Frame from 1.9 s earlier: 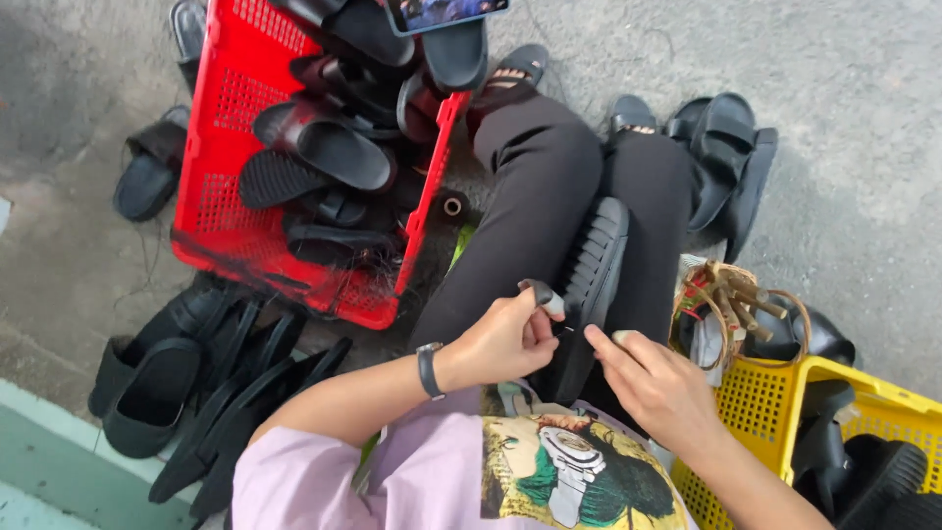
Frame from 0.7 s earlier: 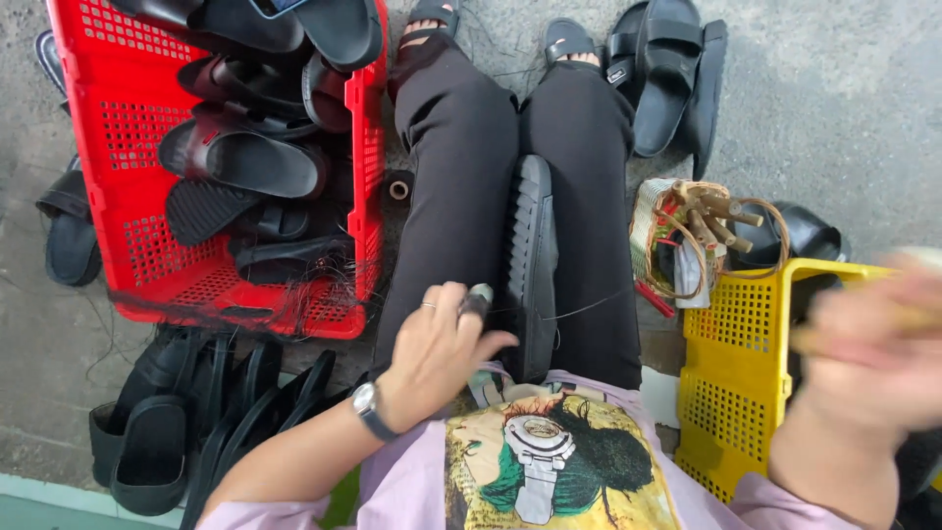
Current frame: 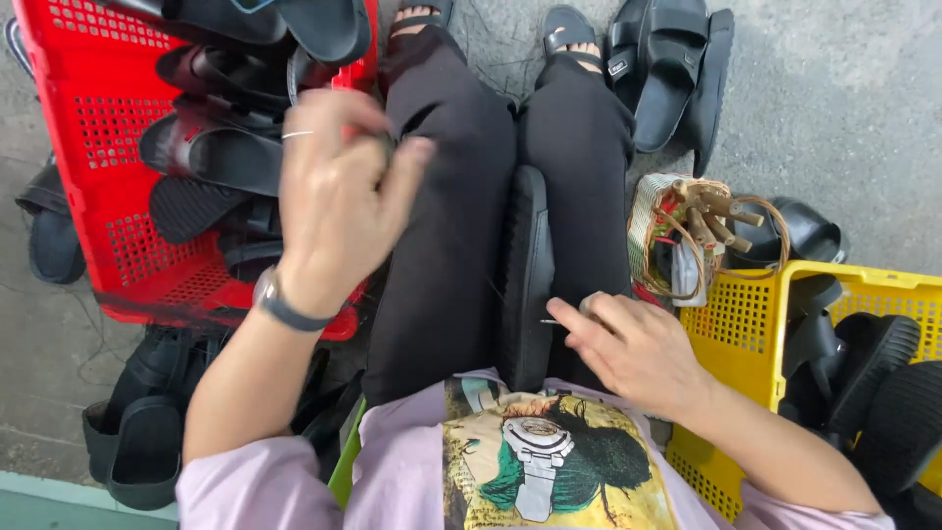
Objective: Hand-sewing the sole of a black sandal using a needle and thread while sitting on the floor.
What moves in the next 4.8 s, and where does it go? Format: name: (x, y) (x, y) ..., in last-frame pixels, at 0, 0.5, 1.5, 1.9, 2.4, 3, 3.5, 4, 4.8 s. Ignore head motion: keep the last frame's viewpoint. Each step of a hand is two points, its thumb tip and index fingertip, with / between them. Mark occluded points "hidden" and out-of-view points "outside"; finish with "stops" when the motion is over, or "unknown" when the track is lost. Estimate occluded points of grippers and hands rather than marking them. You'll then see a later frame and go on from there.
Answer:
wooden-handled sewing awl: (583, 315) (557, 308) (586, 343) (752, 316) (586, 334) (581, 309) (554, 311) (578, 320) (570, 314)
black sewing thread: (464, 243) (417, 274) (411, 314) (570, 321) (505, 243) (414, 269) (404, 280) (395, 291) (402, 324)
left hand: (420, 159)/(412, 182) (528, 336)/(513, 265) (528, 344)/(503, 364) (529, 361)/(481, 334) (504, 151)/(513, 216) (520, 321)/(503, 271) (522, 341)/(506, 282) (522, 347)/(489, 300) (499, 352)/(513, 339)
right hand: (575, 336)/(553, 300) (562, 332)/(537, 308) (593, 357)/(569, 345) (571, 364)/(553, 332) (563, 330)/(547, 326) (584, 326)/(542, 299) (551, 332)/(536, 315) (579, 331)/(535, 309) (553, 327)/(549, 304)

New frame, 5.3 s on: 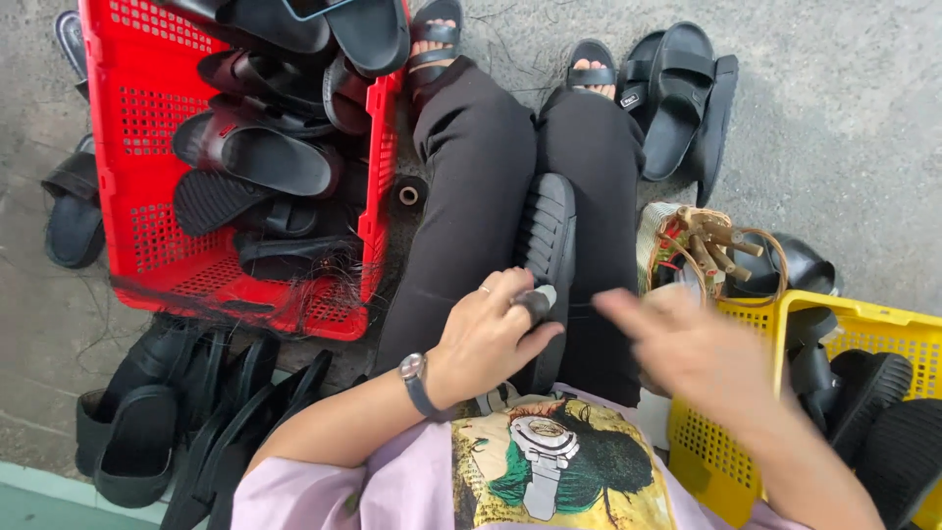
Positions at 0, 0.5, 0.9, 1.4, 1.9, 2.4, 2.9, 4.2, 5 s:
wooden-handled sewing awl: (655, 321) (824, 351) (620, 355) (603, 288) (572, 289) (586, 296) (596, 310) (605, 288) (584, 286)
black sewing thread: (580, 305) (598, 311) (568, 326) (488, 235) (441, 235) (521, 286) (433, 281) (442, 229) (423, 277)
left hand: (556, 322)/(541, 312) (541, 350)/(512, 358) (539, 304)/(537, 315) (443, 139)/(429, 132) (549, 303)/(525, 248) (531, 303)/(527, 276) (543, 334)/(517, 342) (537, 288)/(522, 258) (518, 309)/(535, 299)
right hand: (644, 334)/(611, 308) (590, 353)/(577, 336) (595, 342)/(579, 337) (595, 305)/(566, 278) (571, 304)/(549, 281) (575, 315)/(562, 285) (601, 334)/(579, 314) (604, 302)/(561, 274) (570, 305)/(564, 276)

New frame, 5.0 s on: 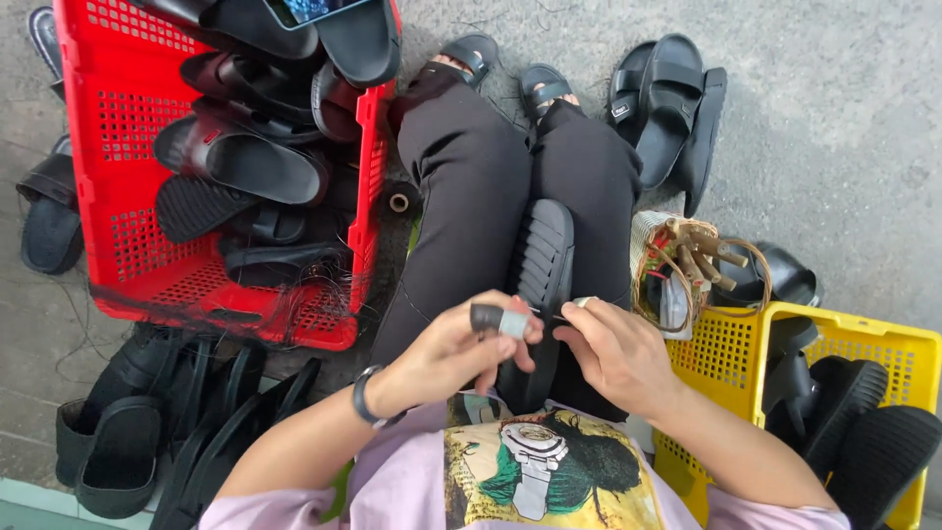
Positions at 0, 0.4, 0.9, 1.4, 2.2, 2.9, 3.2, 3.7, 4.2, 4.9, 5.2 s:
wooden-handled sewing awl: (578, 312) (651, 322) (599, 320) (584, 309) (578, 317) (578, 358) (603, 336) (621, 344) (614, 339) (601, 307) (567, 298)
black sewing thread: (419, 309) (578, 325) (434, 299) (519, 313) (516, 310) (438, 317) (439, 315) (576, 313) (555, 275) (444, 259) (470, 276)
left hand: (514, 341)/(532, 332) (532, 318)/(528, 301) (535, 333)/(538, 284) (523, 365)/(510, 351) (522, 321)/(514, 303) (543, 355)/(520, 370) (546, 347)/(527, 357) (537, 345)/(482, 328) (545, 175)/(568, 205) (541, 323)/(521, 278) (548, 318)/(518, 282)
right hand: (565, 330)/(560, 304) (647, 334)/(617, 304) (597, 333)/(557, 307) (563, 329)/(563, 308) (559, 336)/(564, 316) (591, 354)/(572, 336) (604, 354)/(587, 331) (622, 363)/(617, 341) (587, 327)/(567, 321) (598, 323)/(562, 296) (565, 315)/(553, 298)

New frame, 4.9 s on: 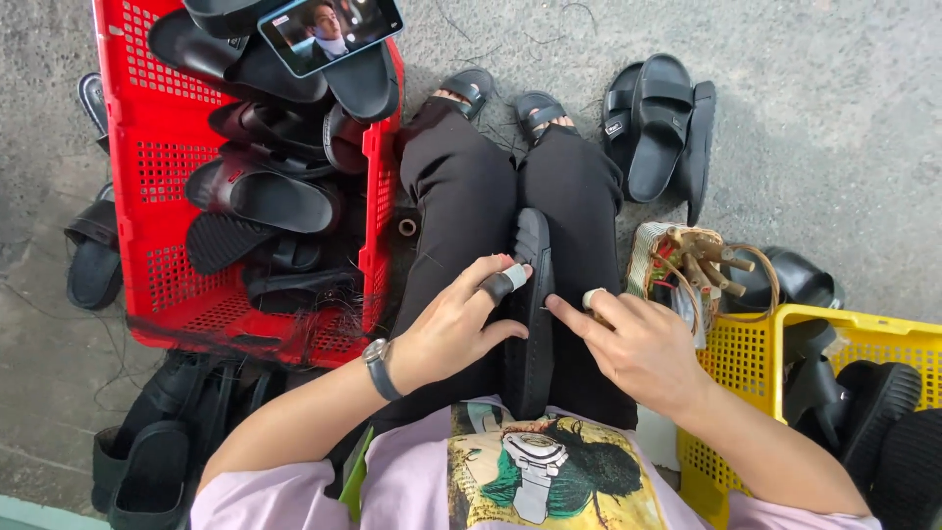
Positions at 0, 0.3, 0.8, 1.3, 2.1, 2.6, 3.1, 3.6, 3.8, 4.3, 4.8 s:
wooden-handled sewing awl: (590, 308) (560, 303) (568, 310) (602, 329) (634, 372) (618, 352) (600, 299) (567, 294) (566, 299) (604, 310) (596, 330)
black sewing thread: (439, 268) (464, 283) (504, 308) (440, 305) (445, 314) (560, 318) (492, 269) (437, 262) (421, 271) (429, 301) (439, 297)
left hand: (533, 325)/(511, 282) (539, 320)/(508, 286) (511, 319)/(512, 298) (536, 326)/(515, 346) (546, 343)/(524, 348) (527, 277)/(549, 298) (434, 208)/(424, 201) (543, 312)/(511, 284) (532, 319)/(489, 302) (531, 315)/(520, 293) (543, 332)/(522, 350)
right hand: (589, 324)/(552, 299) (559, 319)/(546, 303) (554, 326)/(553, 305) (616, 354)/(586, 334) (595, 366)/(586, 370) (585, 338)/(573, 338) (594, 306)/(563, 284) (575, 312)/(550, 290) (558, 307)/(553, 289) (604, 322)/(587, 313) (607, 340)/(589, 329)

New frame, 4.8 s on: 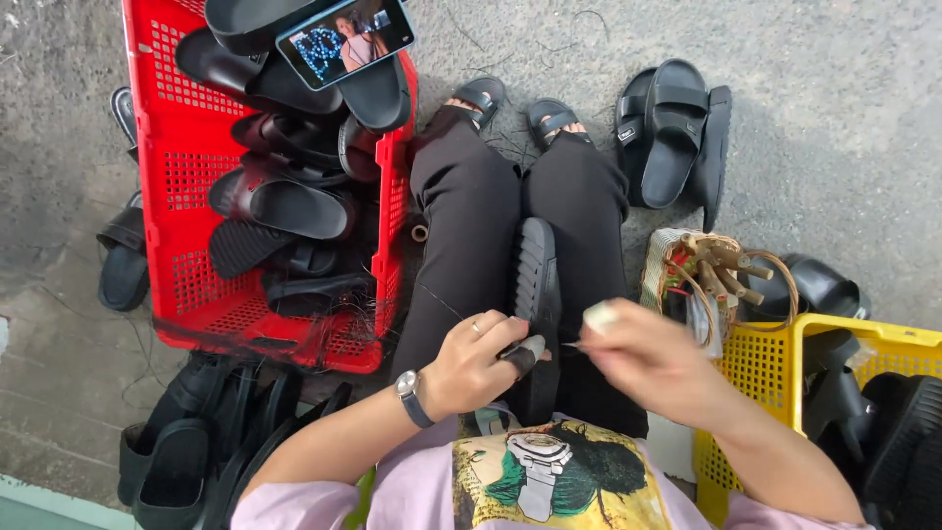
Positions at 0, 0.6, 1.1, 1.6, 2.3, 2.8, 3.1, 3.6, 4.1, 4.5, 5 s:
wooden-handled sewing awl: (601, 336) (617, 344) (594, 292) (597, 295) (577, 299) (599, 303) (720, 310) (614, 329) (618, 321) (604, 299) (603, 277)
black sewing thread: (445, 302) (569, 314) (477, 254) (441, 261) (520, 297) (442, 290) (582, 283) (608, 283) (567, 300) (541, 235) (446, 232)
left hand: (546, 338)/(525, 356) (536, 296)/(535, 319) (442, 172)/(438, 194) (541, 318)/(517, 286) (526, 307)/(520, 283) (544, 325)/(524, 346) (537, 331)/(515, 349) (537, 327)/(505, 339) (534, 285)/(515, 310) (518, 125)/(517, 175) (539, 294)/(528, 240)
right hand: (611, 346)/(593, 335) (585, 335)/(574, 331) (588, 309)/(562, 284) (598, 310)/(559, 287) (564, 314)/(550, 294) (597, 327)/(581, 313) (746, 297)/(728, 267) (581, 328)/(572, 321) (584, 321)/(574, 319) (573, 300)/(563, 286) (605, 291)/(562, 270)

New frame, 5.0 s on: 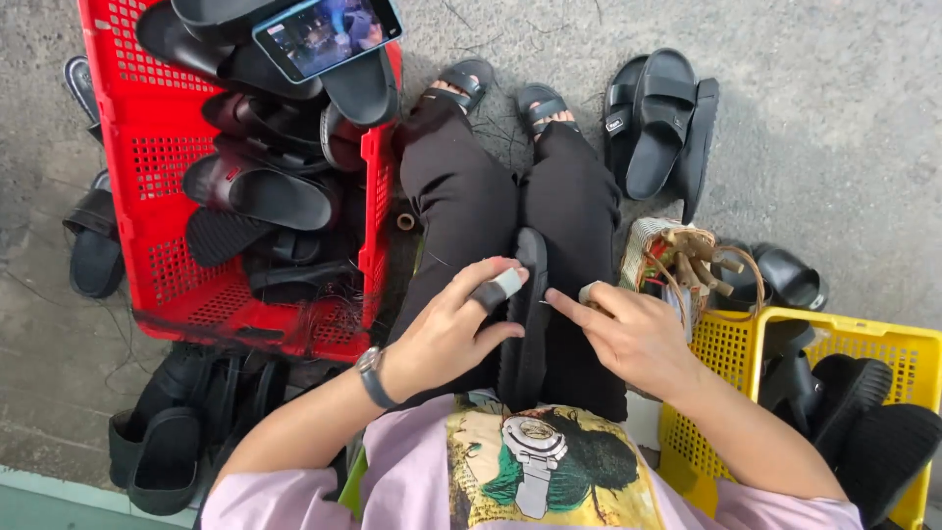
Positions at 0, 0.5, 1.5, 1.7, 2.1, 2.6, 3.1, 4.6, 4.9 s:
wooden-handled sewing awl: (587, 302) (569, 298) (569, 302) (592, 310) (580, 320) (607, 307) (673, 331) (594, 288) (564, 289)
black sewing thread: (439, 262) (465, 275) (512, 299) (505, 302) (429, 303) (433, 305) (442, 301) (434, 255) (428, 272)
left hand: (527, 321)/(518, 273) (534, 312)/(519, 269) (524, 323)/(513, 290) (528, 324)/(510, 307) (531, 336)/(519, 350) (531, 350)/(507, 360) (537, 342)/(509, 353) (537, 311)/(505, 280) (535, 304)/(494, 280)
right hand: (588, 314)/(549, 294) (572, 314)/(547, 294) (549, 320)/(547, 301) (579, 322)/(552, 299) (583, 341)/(567, 328) (612, 332)/(603, 308) (674, 339)/(666, 327) (593, 303)/(554, 281) (557, 300)/(547, 283)

